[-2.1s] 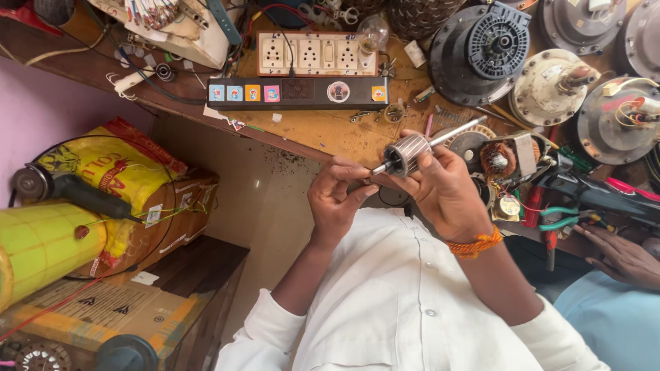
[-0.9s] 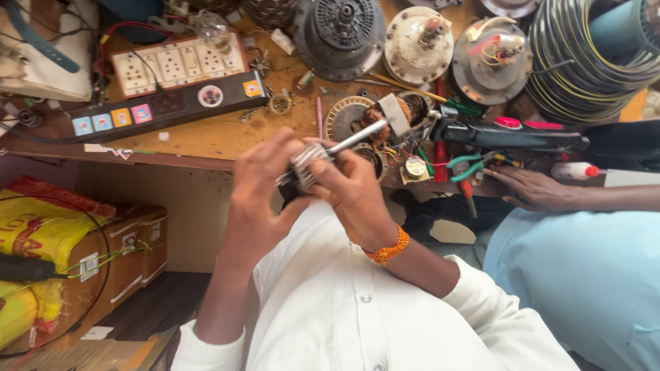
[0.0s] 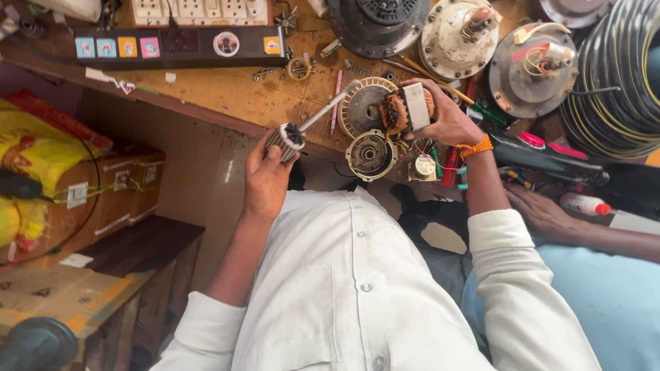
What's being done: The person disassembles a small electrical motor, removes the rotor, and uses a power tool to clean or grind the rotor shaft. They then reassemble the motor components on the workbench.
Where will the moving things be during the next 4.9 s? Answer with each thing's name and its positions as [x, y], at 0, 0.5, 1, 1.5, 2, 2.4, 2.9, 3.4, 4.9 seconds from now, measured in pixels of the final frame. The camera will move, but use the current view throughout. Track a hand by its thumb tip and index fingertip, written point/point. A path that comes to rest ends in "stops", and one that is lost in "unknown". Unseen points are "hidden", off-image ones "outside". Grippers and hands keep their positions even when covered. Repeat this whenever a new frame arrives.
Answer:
motor rotor with steel shaft: [288, 140] [316, 131] [342, 128] [382, 134] [392, 137] [402, 147] [412, 160] [412, 164] [423, 155]
square stator with copper windings: [409, 108] [426, 116] [448, 125] [444, 134] [443, 149] [446, 158] [450, 166] [447, 167] [453, 160]
round metal motor end cover: [370, 155] [375, 152] [386, 152] [387, 161] [393, 170] [390, 172] [394, 181] [396, 184] [397, 177]
left hand: [274, 148]/[285, 126] [315, 136]/[318, 119] [344, 135]/[345, 116] [383, 138]/[385, 124] [393, 136]/[391, 125] [404, 152]/[400, 135] [412, 167]/[407, 147] [413, 172]/[412, 153] [425, 156]/[426, 142]
right hand: [407, 140]/[407, 81] [412, 150]/[426, 90] [424, 161]/[444, 100] [428, 166]/[444, 105] [441, 178]/[446, 118] [443, 190]/[449, 125] [438, 197]/[459, 138] [443, 200]/[451, 137] [443, 186]/[467, 136]

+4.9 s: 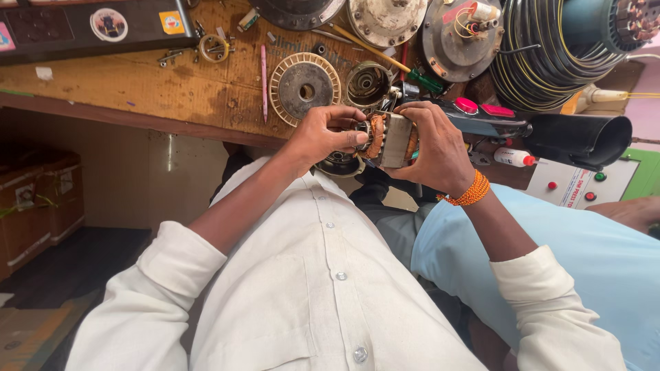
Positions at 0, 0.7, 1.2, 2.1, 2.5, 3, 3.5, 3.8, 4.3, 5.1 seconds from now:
motor rotor with steel shaft: [363, 136] [357, 126] [357, 125] [383, 123] [402, 117] [401, 110] [395, 117] [377, 128] [357, 128] hidden
square stator with copper windings: [393, 140] [387, 129] [384, 128] [395, 127] [407, 124] [409, 119] [407, 124] [405, 129] [385, 129] [373, 123]
round metal motor end cover: [339, 163] [334, 156] [333, 157] [339, 151] [353, 139] [351, 120] [348, 115] [345, 127] [335, 133] [338, 123]
left hand: [365, 138]/[365, 121] [356, 126]/[355, 116] [358, 130]/[361, 114] [306, 174]/[313, 136] [340, 183]/[346, 101] [340, 151]/[318, 74] [363, 144]/[341, 88] [345, 154]/[339, 107] [323, 155]/[338, 119] [346, 131]/[343, 115]
right hand: [386, 167]/[404, 114] [377, 158]/[397, 101] [375, 157]/[395, 99] [392, 152]/[416, 104] [416, 147]/[425, 106] [408, 142]/[431, 100] [398, 149]/[428, 101] [393, 161]/[412, 100] [383, 159]/[392, 97] [377, 154]/[382, 94]

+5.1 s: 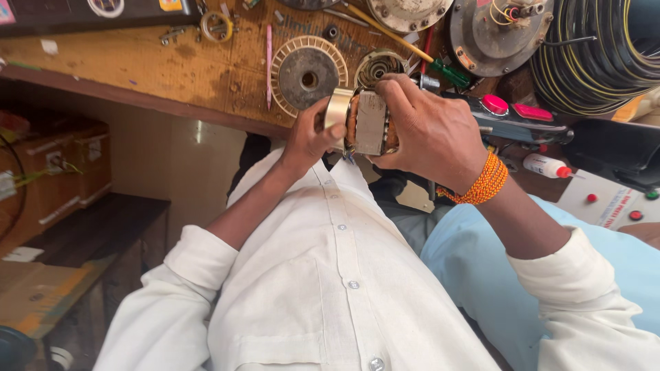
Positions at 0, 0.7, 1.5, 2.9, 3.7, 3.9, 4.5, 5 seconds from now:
square stator with copper windings: [370, 123] [354, 125] [348, 106] [306, 71] [298, 80] stops
left hand: [342, 129]/[348, 107] [332, 85]/[365, 98] [326, 77]/[365, 70] [278, 56]/[309, 74] [301, 131]/[270, 43] [312, 124]/[290, 41] [312, 119]/[280, 38] [305, 119]/[295, 45]
right hand: [373, 157]/[381, 90] [356, 162]/[358, 92] [346, 142]/[357, 84] [325, 113]/[303, 25] [332, 105]/[322, 66] [307, 109]/[297, 66] [308, 89]/[310, 75] [319, 82]/[312, 69]

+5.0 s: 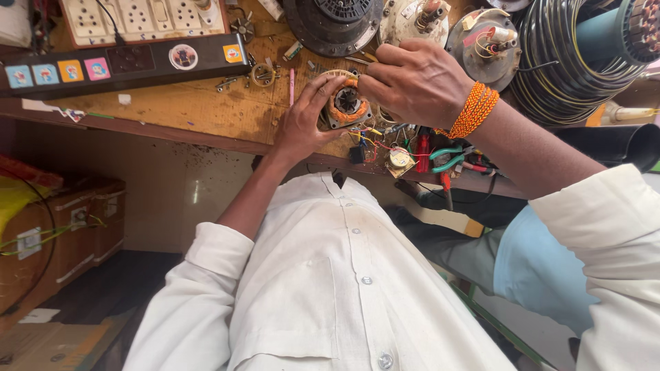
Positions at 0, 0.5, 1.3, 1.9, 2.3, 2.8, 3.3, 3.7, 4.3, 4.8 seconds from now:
motor rotor with steel shaft: [348, 101] [348, 99] [332, 99] [346, 106] [362, 128] [375, 116] [366, 111] [350, 115] [331, 110] [338, 113]
square stator with copper windings: [346, 104] [349, 101] [337, 103] [347, 105] [365, 114] [372, 111] [364, 111] [349, 113] [334, 112] [338, 111]
round metal motor end cover: hidden hidden [350, 102] [356, 97] [362, 93] hidden hidden hidden hidden hidden
left hand: [347, 137]/[343, 76] [353, 131]/[333, 66] [318, 98]/[312, 79] [341, 105]/[333, 76] [358, 134]/[353, 85] [375, 115]/[367, 80] [363, 112]/[345, 83] [350, 112]/[331, 86] [328, 110]/[314, 88] [328, 115]/[315, 90]
right hand: [374, 95]/[371, 84] [372, 99]/[380, 83] [377, 115]/[374, 99] [368, 99]/[370, 77] [371, 133]/[375, 91] [386, 115]/[369, 104] [382, 108]/[364, 97] [363, 111]/[351, 101] [345, 108]/[345, 93] [355, 115]/[364, 86]

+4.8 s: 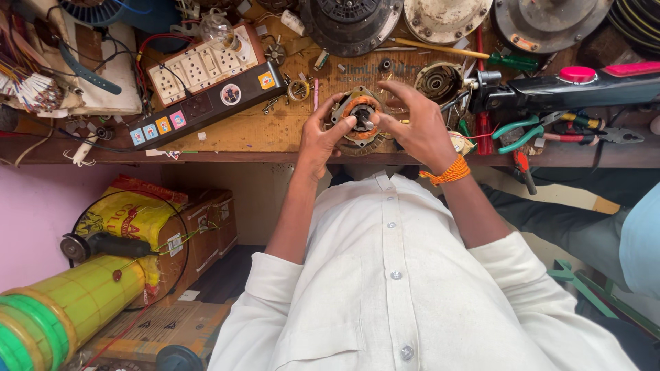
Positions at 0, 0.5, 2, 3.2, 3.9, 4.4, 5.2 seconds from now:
motor rotor with steel shaft: [362, 117] [350, 118] [361, 118] [381, 110] [417, 113] [422, 119] [434, 112]
square stator with copper windings: [361, 116] [353, 118] [357, 119] [371, 114] [401, 113] [405, 120] [418, 116]
round metal motor end cover: hidden hidden hidden [355, 127] [373, 125] [379, 126] [382, 121]
left hand: [351, 123]/[341, 97] [340, 122]/[333, 104] [371, 143]/[336, 106] [369, 147]/[340, 98] [384, 158]/[380, 94] [353, 137]/[379, 94] [374, 126]/[373, 98]
right hand: [373, 119]/[383, 85] [396, 130]/[399, 102] [345, 153]/[353, 78] [358, 133]/[376, 81] [387, 133]/[415, 79] [395, 141]/[418, 86] [410, 132]/[430, 80]

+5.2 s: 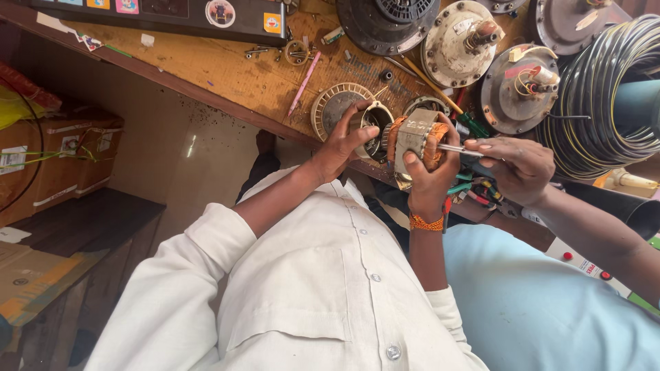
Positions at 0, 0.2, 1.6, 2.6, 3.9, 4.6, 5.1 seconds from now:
motor rotor with steel shaft: [433, 145] [446, 151] [438, 153] [388, 123] [250, 120] [255, 146] [265, 132]
square stator with copper windings: [418, 142] [428, 147] [465, 160] [484, 157] [445, 148] [361, 113] [366, 119]
round metal motor end cover: [375, 130] [380, 137] [409, 171] [408, 152] [391, 179] [364, 165] [364, 168]
left hand: [371, 133]/[372, 105] [375, 143]/[382, 107] [441, 176]/[446, 133] [377, 132]/[382, 102] [220, 129]/[237, 101] [226, 152]/[246, 128] [238, 139]/[256, 123]
right hand: [408, 154]/[439, 116] [423, 160]/[450, 120] [477, 173]/[478, 139] [500, 175]/[502, 144] [477, 148]/[435, 123] [358, 110]/[351, 85] [368, 107]/[373, 79]

